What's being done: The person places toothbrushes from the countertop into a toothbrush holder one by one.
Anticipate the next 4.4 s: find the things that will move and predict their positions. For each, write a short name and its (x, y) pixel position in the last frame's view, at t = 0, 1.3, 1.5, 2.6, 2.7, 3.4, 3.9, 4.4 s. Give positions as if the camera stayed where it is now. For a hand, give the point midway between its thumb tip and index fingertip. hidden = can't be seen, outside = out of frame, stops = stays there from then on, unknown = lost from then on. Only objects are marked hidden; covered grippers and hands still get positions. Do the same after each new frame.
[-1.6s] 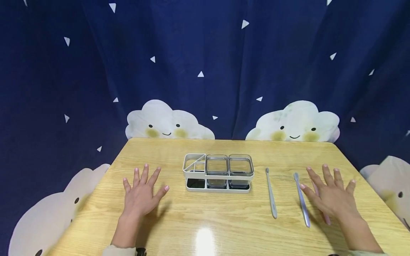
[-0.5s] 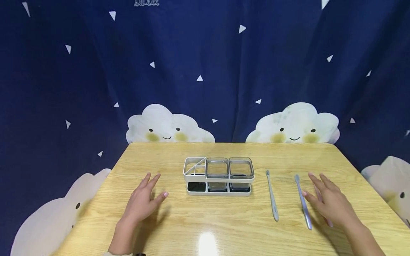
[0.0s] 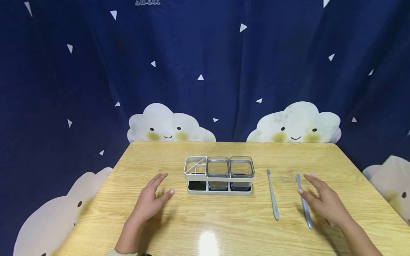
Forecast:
left hand: (172, 182) (184, 170) (186, 168) (193, 165) stops
right hand: (303, 181) (290, 177) (287, 176) (283, 176) (282, 176) (276, 177) (273, 180) (271, 182)

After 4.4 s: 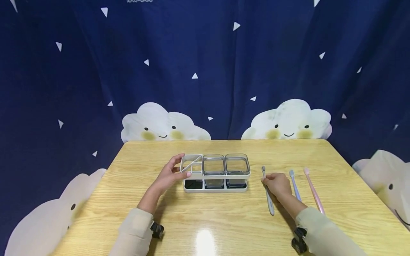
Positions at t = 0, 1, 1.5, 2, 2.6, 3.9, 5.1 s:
gray toothbrush: (268, 191) (264, 176) (263, 175) (274, 184) (272, 177) (263, 168) (247, 153)
right hand: (266, 179) (267, 181) (268, 179) (270, 172) (271, 162) (262, 154) (251, 143)

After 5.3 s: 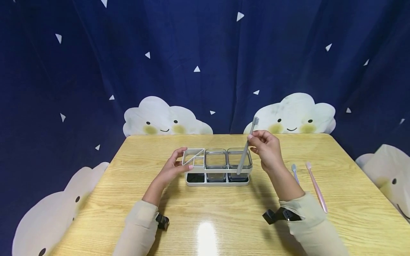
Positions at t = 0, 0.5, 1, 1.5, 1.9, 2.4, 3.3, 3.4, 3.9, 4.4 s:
gray toothbrush: (247, 146) (238, 140) (227, 138) (217, 140) (211, 144) (206, 149) (204, 156) stops
right hand: (251, 136) (245, 131) (234, 130) (225, 132) (218, 136) (211, 142) (207, 148) (207, 149) (206, 151) (212, 150)

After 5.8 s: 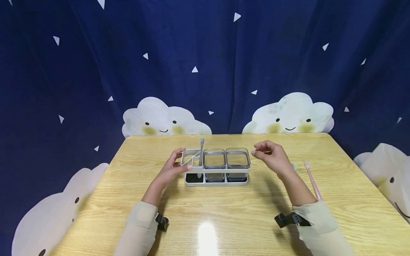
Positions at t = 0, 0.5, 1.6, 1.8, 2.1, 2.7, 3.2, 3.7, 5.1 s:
light blue toothbrush: (293, 166) (293, 166) (293, 166) (293, 166) (293, 166) (293, 166) (297, 189) stops
right hand: (255, 150) (268, 153) (287, 162) (292, 163) (296, 165) (298, 172) (296, 176) stops

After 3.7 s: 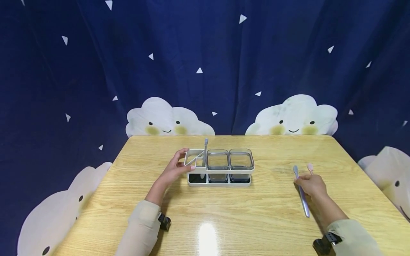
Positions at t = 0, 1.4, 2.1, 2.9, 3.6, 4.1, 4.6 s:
light blue toothbrush: (302, 191) (303, 190) (300, 181) (293, 173) (284, 165) (280, 159) (269, 153)
right hand: (298, 179) (298, 178) (294, 169) (291, 160) (284, 151) (278, 147) (269, 144)

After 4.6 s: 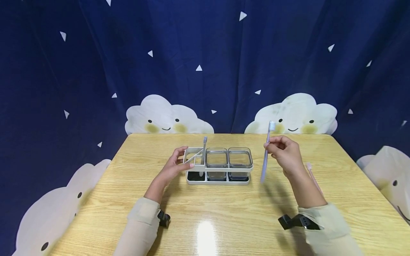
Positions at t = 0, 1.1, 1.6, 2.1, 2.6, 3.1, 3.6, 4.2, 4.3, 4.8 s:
light blue toothbrush: (267, 152) (240, 143) (231, 143) (221, 141) (214, 144) (208, 151) (205, 156) stops
right hand: (268, 143) (243, 138) (235, 136) (226, 136) (219, 139) (213, 144) (208, 151) (206, 154) (207, 154) (217, 154)

